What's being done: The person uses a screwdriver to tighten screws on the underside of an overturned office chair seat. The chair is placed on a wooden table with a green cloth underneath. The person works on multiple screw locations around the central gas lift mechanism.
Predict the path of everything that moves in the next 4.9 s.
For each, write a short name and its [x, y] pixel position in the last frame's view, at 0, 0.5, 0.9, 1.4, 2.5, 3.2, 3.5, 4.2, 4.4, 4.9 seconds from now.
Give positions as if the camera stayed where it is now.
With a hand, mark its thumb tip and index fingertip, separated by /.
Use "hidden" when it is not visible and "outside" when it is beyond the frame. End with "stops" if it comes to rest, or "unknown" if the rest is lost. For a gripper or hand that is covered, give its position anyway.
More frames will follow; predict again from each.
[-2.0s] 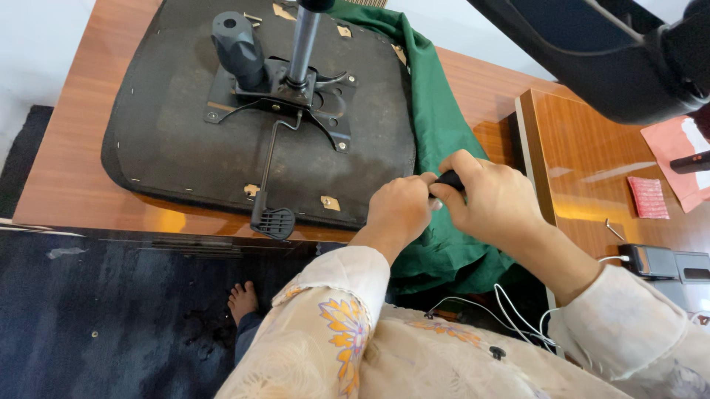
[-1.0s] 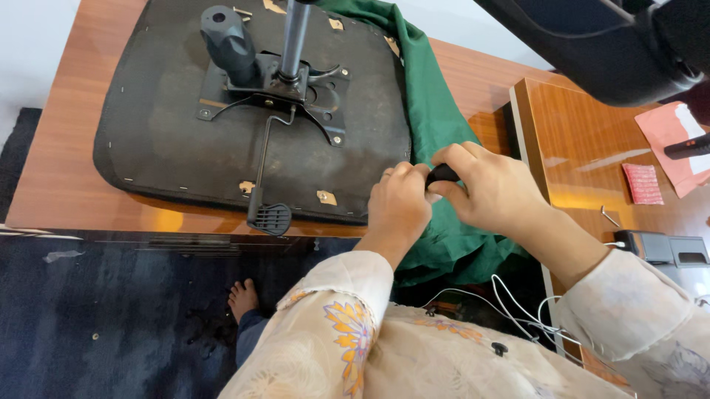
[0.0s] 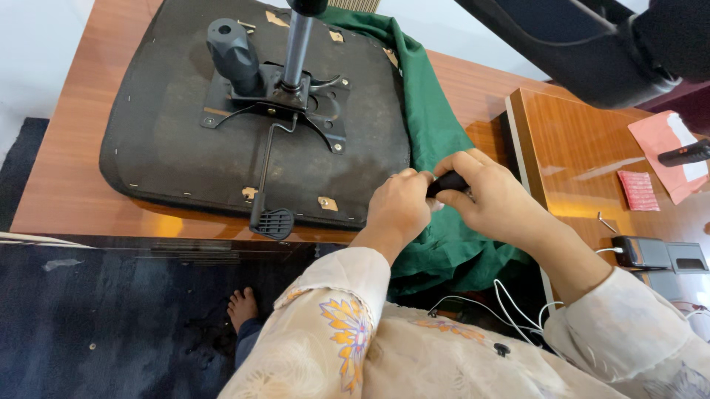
right hand: [444, 194]/[442, 176] [432, 185]/[434, 168] [429, 183]/[436, 168] [427, 179]/[446, 172] [439, 187]/[449, 169] [446, 177]/[472, 175] [448, 183]/[457, 173] [446, 177]/[463, 175] [451, 194]/[451, 176] [454, 192]/[453, 176]

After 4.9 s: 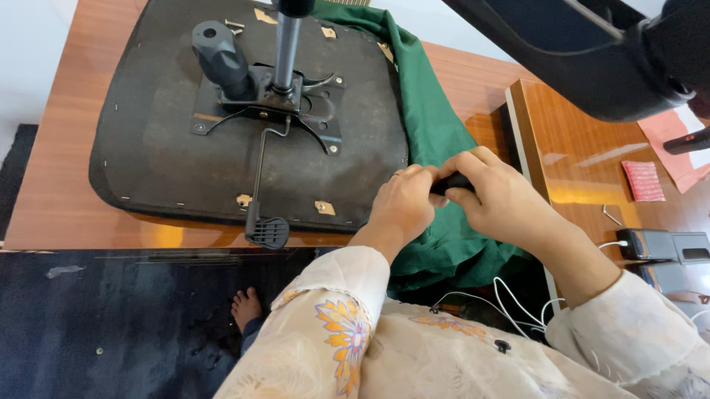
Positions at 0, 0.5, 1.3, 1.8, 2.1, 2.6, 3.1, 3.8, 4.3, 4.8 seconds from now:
right hand: [447, 190]/[446, 174] [445, 188]/[444, 173] [433, 176]/[456, 173] [442, 185]/[446, 176] [435, 184]/[450, 178] [445, 194]/[448, 173] [441, 192]/[448, 171] [439, 185]/[456, 177] [438, 191]/[445, 174] [433, 186]/[448, 175]

